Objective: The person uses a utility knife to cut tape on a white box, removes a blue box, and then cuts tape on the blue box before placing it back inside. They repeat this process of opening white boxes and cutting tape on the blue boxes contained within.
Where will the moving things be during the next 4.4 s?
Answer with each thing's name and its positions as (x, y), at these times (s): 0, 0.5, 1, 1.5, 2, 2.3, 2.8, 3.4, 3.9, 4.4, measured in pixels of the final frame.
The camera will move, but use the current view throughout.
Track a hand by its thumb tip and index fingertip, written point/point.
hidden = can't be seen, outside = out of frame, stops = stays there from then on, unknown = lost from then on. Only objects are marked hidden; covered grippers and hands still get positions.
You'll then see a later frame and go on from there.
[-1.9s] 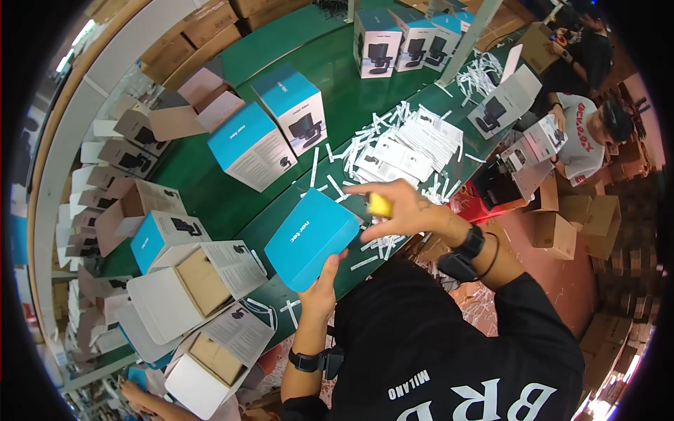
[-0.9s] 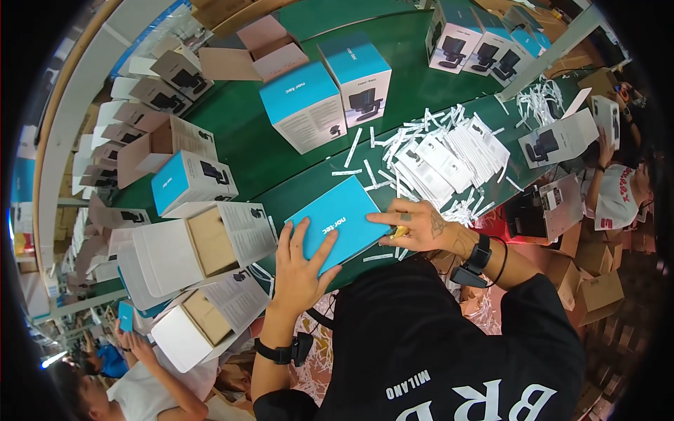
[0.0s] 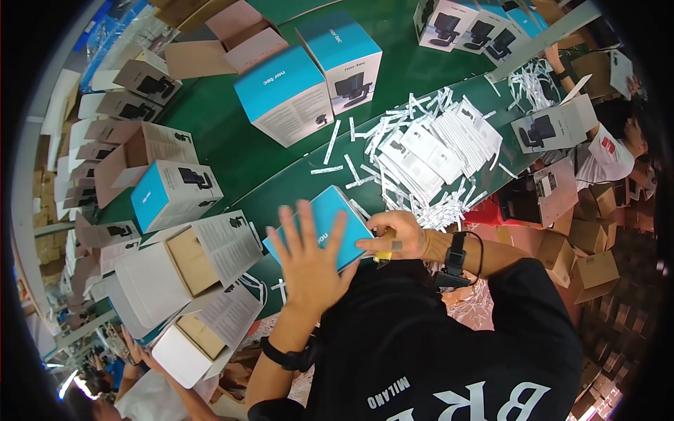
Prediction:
yellow utility knife: (383, 250) (395, 225) (369, 128) (427, 78) (426, 174) (427, 168) (518, 163) (374, 262) (394, 210) (405, 213)
blue and white product box: (321, 232) (326, 230) (245, 119) (383, 46) (407, 47) stops
blue and white product box: (237, 44) (237, 44) (237, 44) (237, 44) (299, 48) (302, 72) (371, 194) (366, 201) (347, 224) (342, 229)
white instruction leaflet: hidden hidden hidden hidden (419, 155) (426, 153) (515, 118) (340, 236) hidden hidden
left hand: (351, 260)/(341, 215) (326, 280)/(322, 222) (264, 152)/(226, 113) (390, 79)/(381, 38) (290, 42)/(274, 34) (273, 98)/(270, 104) (324, 257)/(333, 246) (326, 269)/(271, 233) (385, 253)/(352, 200) (385, 265)/(355, 214)
right hand: (368, 253)/(362, 246) (372, 235)/(366, 211) (348, 141)/(349, 115) (410, 82)/(419, 67) (418, 179)/(428, 160) (422, 173)/(430, 158) (510, 139)/(514, 146) (371, 272)/(369, 257) (386, 221)/(395, 203) (405, 219)/(408, 210)

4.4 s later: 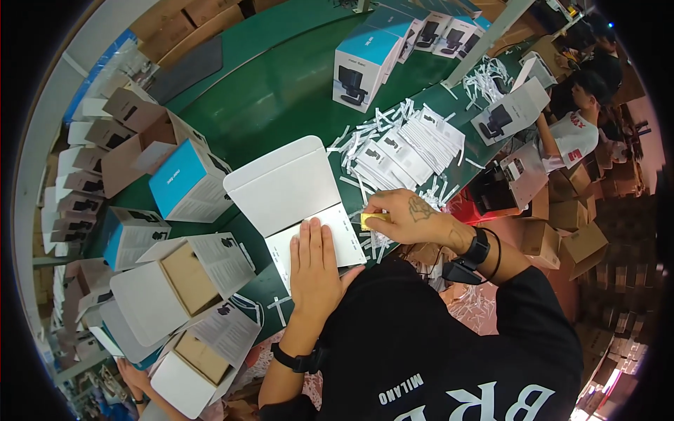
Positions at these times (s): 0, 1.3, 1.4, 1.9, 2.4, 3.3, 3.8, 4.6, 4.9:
yellow utility knife: (370, 221) (291, 250) (288, 256) (386, 203) (401, 256) (380, 279) (377, 275) (355, 279) (445, 283)
blue and white product box: (314, 242) (290, 256) (291, 257) (291, 262) (305, 254) (329, 269) (324, 273) (310, 282) (312, 281)
white tape strip: hidden hidden hidden hidden hidden (326, 277) (337, 279) (323, 302) (412, 317)
left hand: (359, 270)/(324, 227) (348, 272)/(352, 259) (347, 276)/(353, 262) (347, 275)/(344, 265) (351, 271)/(341, 271) (332, 279)/(324, 260) (342, 281)/(340, 265) (342, 288)/(340, 276) (345, 286)/(343, 275)
right hand: (369, 226)/(372, 218) (291, 263)/(297, 249) (287, 268)/(289, 249) (365, 220)/(364, 179) (388, 263)/(388, 227) (374, 288)/(377, 288) (369, 284)/(370, 283) (342, 291)/(356, 279) (421, 306)/(410, 289)

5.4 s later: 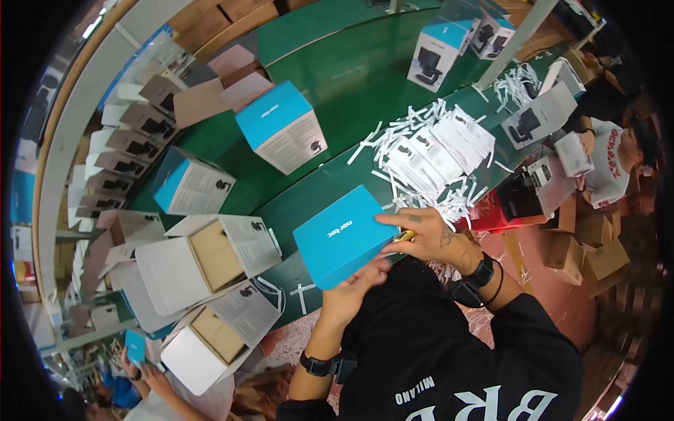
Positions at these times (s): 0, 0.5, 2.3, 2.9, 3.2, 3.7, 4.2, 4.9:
yellow utility knife: (403, 236) (397, 247) (443, 209) (437, 162) (430, 165) (435, 157) (397, 178) (333, 257)
blue and white product box: (344, 237) (338, 238) (394, 33) stops
blue and white product box: (230, 84) (230, 84) (230, 84) (230, 84) (230, 84) (243, 34) (309, 162) (304, 225)
blue and white product box: (281, 127) (281, 127) (281, 127) (281, 127) (348, 50) (371, 60) stops
white instruction leaflet: hidden hidden hidden (418, 162) (418, 162) (420, 154) (337, 151) (288, 246)
left hand: (376, 270)/(377, 261) (342, 282)/(316, 250) (409, 84)/(390, 48) (277, 103)/(268, 108) (325, 85)/(327, 92) (298, 71)/(290, 80) (300, 222)/(292, 214) (292, 278)/(286, 271)
right hand: (385, 253)/(377, 219) (382, 255)/(372, 229) (439, 211)/(438, 209) (431, 173)/(437, 156) (421, 170)/(428, 154) (438, 153)/(441, 149) (382, 176)/(386, 169) (333, 265)/(327, 255)

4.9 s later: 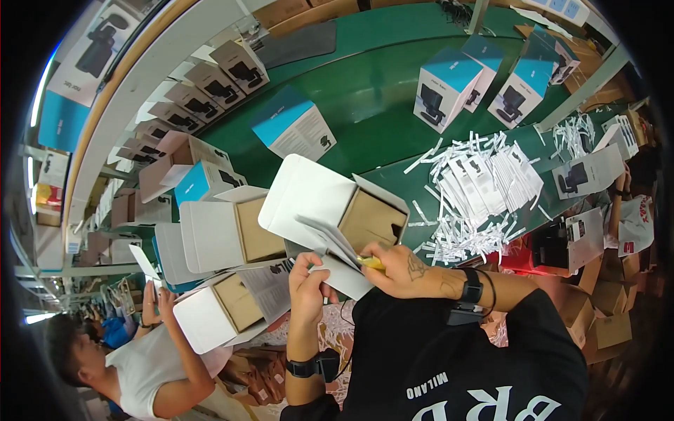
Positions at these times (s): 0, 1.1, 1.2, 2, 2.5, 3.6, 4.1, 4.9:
yellow utility knife: (370, 262) (411, 230) (414, 231) (417, 264) (411, 236) (352, 250) (340, 252) (429, 195)
blue and white product box: (353, 226) (374, 231) (375, 229) (363, 228) (352, 242) (331, 256) (322, 255) (292, 288)
left hand: (327, 271)/(323, 263) (393, 277)/(379, 235) (392, 276)/(380, 236) (393, 276)/(380, 239) (394, 276)/(384, 246) (391, 281)/(394, 265) (396, 280)/(389, 268) (411, 267)/(400, 255)
right hand: (367, 270)/(365, 259) (412, 246)/(414, 222) (422, 238)/(420, 224) (412, 277)/(426, 259) (400, 245)/(424, 241) (352, 251)/(362, 242) (339, 260)/(348, 244) (412, 209)/(408, 202)

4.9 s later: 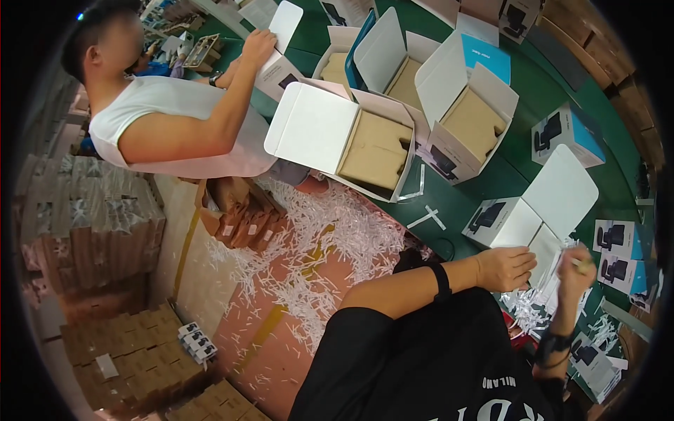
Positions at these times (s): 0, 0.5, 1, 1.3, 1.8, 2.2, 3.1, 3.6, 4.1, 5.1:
yellow utility knife: (578, 264) (556, 255) (545, 251) (548, 256) (556, 248) (584, 282) (536, 315) (543, 310) (531, 348) (525, 310)
blue and white product box: (521, 226) (524, 227) (570, 245) (604, 269) (608, 280) (619, 304) (603, 310) (591, 303) (594, 291) (573, 277)
white tape strip: hidden hidden hidden hidden hidden hidden (523, 276) (533, 289) hidden hidden
left hand: (521, 287)/(526, 273) (515, 299)/(519, 283) (412, 273)/(426, 251) (440, 262)/(455, 245) (518, 284)/(542, 248) (520, 286)/(541, 260) (520, 280)/(533, 272) (514, 285)/(526, 279) (523, 286)/(534, 284) (482, 275)/(500, 245)
right hand: (561, 257)/(565, 250) (533, 251)/(565, 234) (524, 249)/(558, 236) (528, 253)/(560, 238) (548, 247)/(559, 228) (575, 276)/(573, 258) (535, 320)/(532, 314) (540, 310)/(544, 309) (520, 348)/(529, 347) (517, 300)/(534, 295)

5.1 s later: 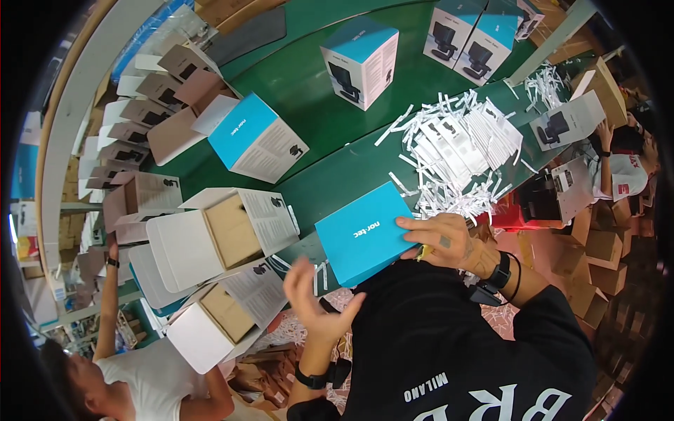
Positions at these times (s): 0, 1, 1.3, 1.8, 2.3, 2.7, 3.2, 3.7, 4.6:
yellow utility knife: (423, 252) hidden hidden (424, 255) (466, 172) (459, 175) (463, 179) (480, 161) (355, 238)
blue and white product box: (366, 234) (438, 204) (450, 197) (419, 197) (407, 104) (386, 47) (391, 28) stops
blue and white product box: (195, 116) (195, 116) (195, 116) (195, 116) (195, 116) (195, 116) (195, 116) (286, 42) (352, 193)
blue and white product box: (257, 139) (257, 139) (257, 139) (257, 139) (257, 139) (257, 139) (310, 85) (352, 64) (352, 64)
white instruction leaflet: hidden hidden hidden hidden hidden (447, 151) (443, 158) (454, 150) (306, 228)
left hand: (356, 288)/(329, 266) (390, 265)/(387, 220) (398, 265)/(387, 214) (372, 262)/(373, 209) (380, 176)/(366, 124) (370, 78)/(342, 50) (312, 130)/(282, 133) (296, 82)/(278, 68) (350, 279)/(343, 266)
right hand: (408, 256)/(410, 238) (410, 258)/(408, 244) (399, 261)/(409, 247) (408, 252)/(415, 241) (452, 179)/(455, 164) (455, 178)/(465, 158) (458, 181)/(461, 167) (479, 167)/(482, 157) (361, 241)/(352, 226)

